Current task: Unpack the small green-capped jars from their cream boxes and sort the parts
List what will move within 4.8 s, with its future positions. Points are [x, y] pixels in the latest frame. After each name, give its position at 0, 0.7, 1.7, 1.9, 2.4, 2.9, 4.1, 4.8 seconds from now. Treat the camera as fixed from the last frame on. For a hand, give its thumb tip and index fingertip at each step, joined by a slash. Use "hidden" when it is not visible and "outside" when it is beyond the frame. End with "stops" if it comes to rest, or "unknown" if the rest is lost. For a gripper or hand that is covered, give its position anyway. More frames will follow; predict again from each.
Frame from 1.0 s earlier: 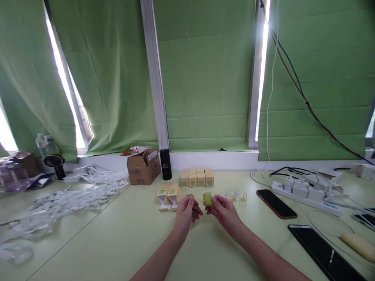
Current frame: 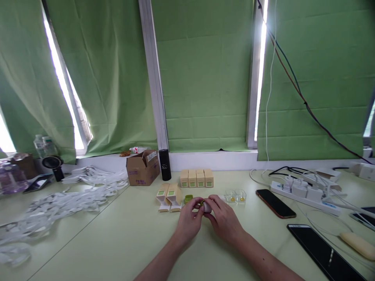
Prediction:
green plastic cap: [203, 205] [202, 206] [203, 205] [203, 205] [204, 203] [198, 198] stops
white cylindrical insert: [207, 207] [207, 207] [208, 205] [209, 205] [212, 199] [218, 194] [212, 196] [213, 196]
left hand: [205, 206]/[206, 200] [205, 208]/[208, 202] [206, 209]/[206, 200] [207, 210]/[205, 199] [206, 205]/[203, 198] [198, 199]/[195, 190] stops
right hand: [208, 210]/[203, 202] [210, 210]/[203, 203] [210, 209]/[205, 202] [210, 207]/[206, 202] [213, 197]/[210, 197] [221, 192]/[217, 191] [217, 198]/[211, 191] [224, 203]/[220, 197]

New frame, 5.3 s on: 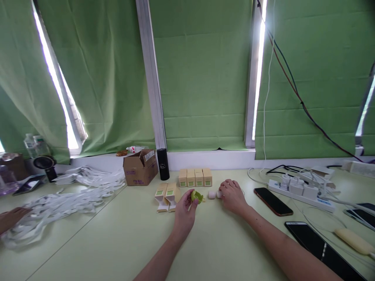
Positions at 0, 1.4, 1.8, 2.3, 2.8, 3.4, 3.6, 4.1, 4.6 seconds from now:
green plastic cap: [197, 197] [197, 197] [197, 196] [197, 196] [199, 196] [206, 203] [208, 203] stops
small yellow clip: hidden hidden hidden hidden hidden [211, 207] [211, 206] [206, 201] [203, 204]
left hand: [198, 198]/[194, 191] [199, 198]/[194, 190] [198, 198]/[194, 190] [199, 199]/[194, 191] [202, 203]/[194, 193] [206, 206]/[204, 206] [205, 205]/[207, 208] [202, 204]/[202, 195] [203, 206]/[204, 203]
right hand: [224, 196]/[220, 193] [218, 197]/[213, 188] [215, 197]/[212, 195] [215, 199]/[212, 192] [212, 200]/[209, 192] [208, 210]/[209, 197] [207, 210]/[209, 198] stops

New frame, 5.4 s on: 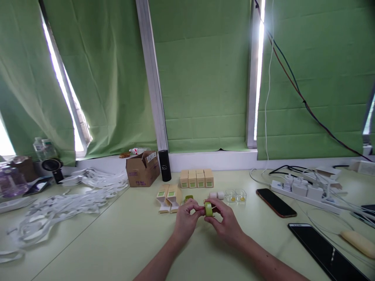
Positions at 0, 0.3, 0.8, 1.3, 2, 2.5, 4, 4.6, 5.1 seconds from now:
green plastic cap: [209, 209] [209, 206] [210, 204] [208, 206] [208, 209] [209, 207] [200, 199] [192, 193] [189, 193]
small yellow clip: hidden hidden hidden hidden hidden hidden [215, 201] [203, 199] [202, 198]
left hand: [205, 210]/[204, 212] [205, 207]/[205, 204] [204, 210]/[203, 196] [205, 212]/[207, 200] [207, 215]/[210, 203] [207, 214]/[209, 201] [197, 206]/[197, 194] [189, 197]/[189, 196] [188, 192]/[189, 198]
right hand: [208, 217]/[204, 203] [206, 214]/[204, 199] [209, 209]/[209, 193] [212, 211]/[207, 202] [215, 207]/[209, 211] [215, 206]/[211, 213] [219, 202]/[215, 203] [206, 195]/[204, 199] [206, 196]/[204, 198]

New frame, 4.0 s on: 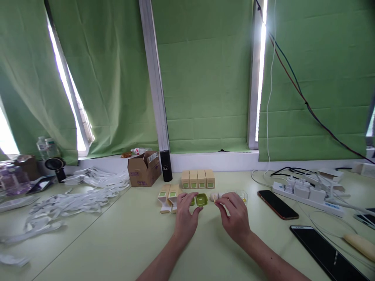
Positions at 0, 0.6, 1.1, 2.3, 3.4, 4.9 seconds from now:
green plastic cap: [201, 200] [193, 194] [189, 193] [186, 187] [198, 194] [197, 196]
small yellow clip: [216, 202] [204, 200] [203, 199] [206, 198] stops
left hand: [198, 206]/[198, 194] [190, 197]/[191, 196] [189, 193]/[190, 199] [187, 190]/[188, 194] [195, 197]/[199, 199] [196, 202]/[199, 188]
right hand: [220, 202]/[217, 204] [207, 195]/[205, 200] [206, 197]/[205, 199] [208, 221]/[202, 223] [196, 231]/[190, 225] [195, 232]/[191, 227]

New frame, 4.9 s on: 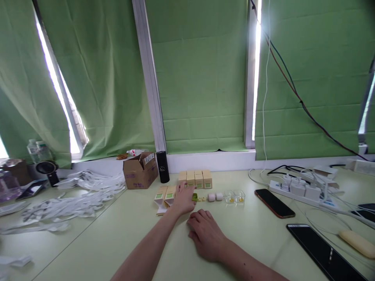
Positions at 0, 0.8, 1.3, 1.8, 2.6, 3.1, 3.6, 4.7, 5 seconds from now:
cream box with green label: [207, 180] [207, 180] [207, 180] [207, 180] [207, 180] [207, 180] [207, 181] [209, 216] [209, 216]
left hand: [194, 204]/[196, 189] [196, 203]/[203, 193] [199, 203]/[205, 191] [203, 200]/[207, 192] [192, 213]/[196, 214] [201, 227]/[204, 227] [200, 224]/[204, 225] [191, 221]/[198, 214] [200, 226]/[201, 202]
right hand: [192, 235]/[188, 229] [193, 235]/[190, 231] [192, 236]/[190, 230] [192, 237]/[188, 227] [204, 205]/[200, 203] [214, 185]/[208, 176] [212, 182]/[209, 177] [223, 213]/[218, 205] [224, 213]/[219, 209]

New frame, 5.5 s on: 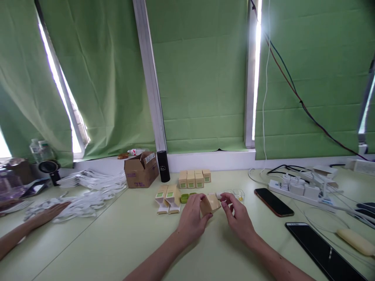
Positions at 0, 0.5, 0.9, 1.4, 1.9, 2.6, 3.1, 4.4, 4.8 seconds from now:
cream box with green label: [209, 205] [207, 206] [206, 207] [209, 207] [211, 206] [207, 206] [209, 209] [194, 197] [196, 200]
small green-capped jar: hidden hidden hidden hidden [209, 208] [209, 206] hidden [216, 221] [214, 224]
left hand: [208, 214]/[206, 198] [205, 214]/[212, 207] [206, 214]/[212, 209] [204, 215]/[208, 202] [206, 217]/[210, 199] [204, 215]/[206, 195] [209, 217]/[215, 200] [187, 196]/[185, 188] [191, 199]/[194, 194]
right hand: [223, 201]/[220, 198] [220, 215]/[216, 199] [220, 215]/[215, 201] [224, 207]/[218, 197] [231, 203]/[221, 194] [224, 210]/[216, 205] [216, 209]/[216, 212] [217, 209]/[218, 214] [215, 215]/[214, 215]

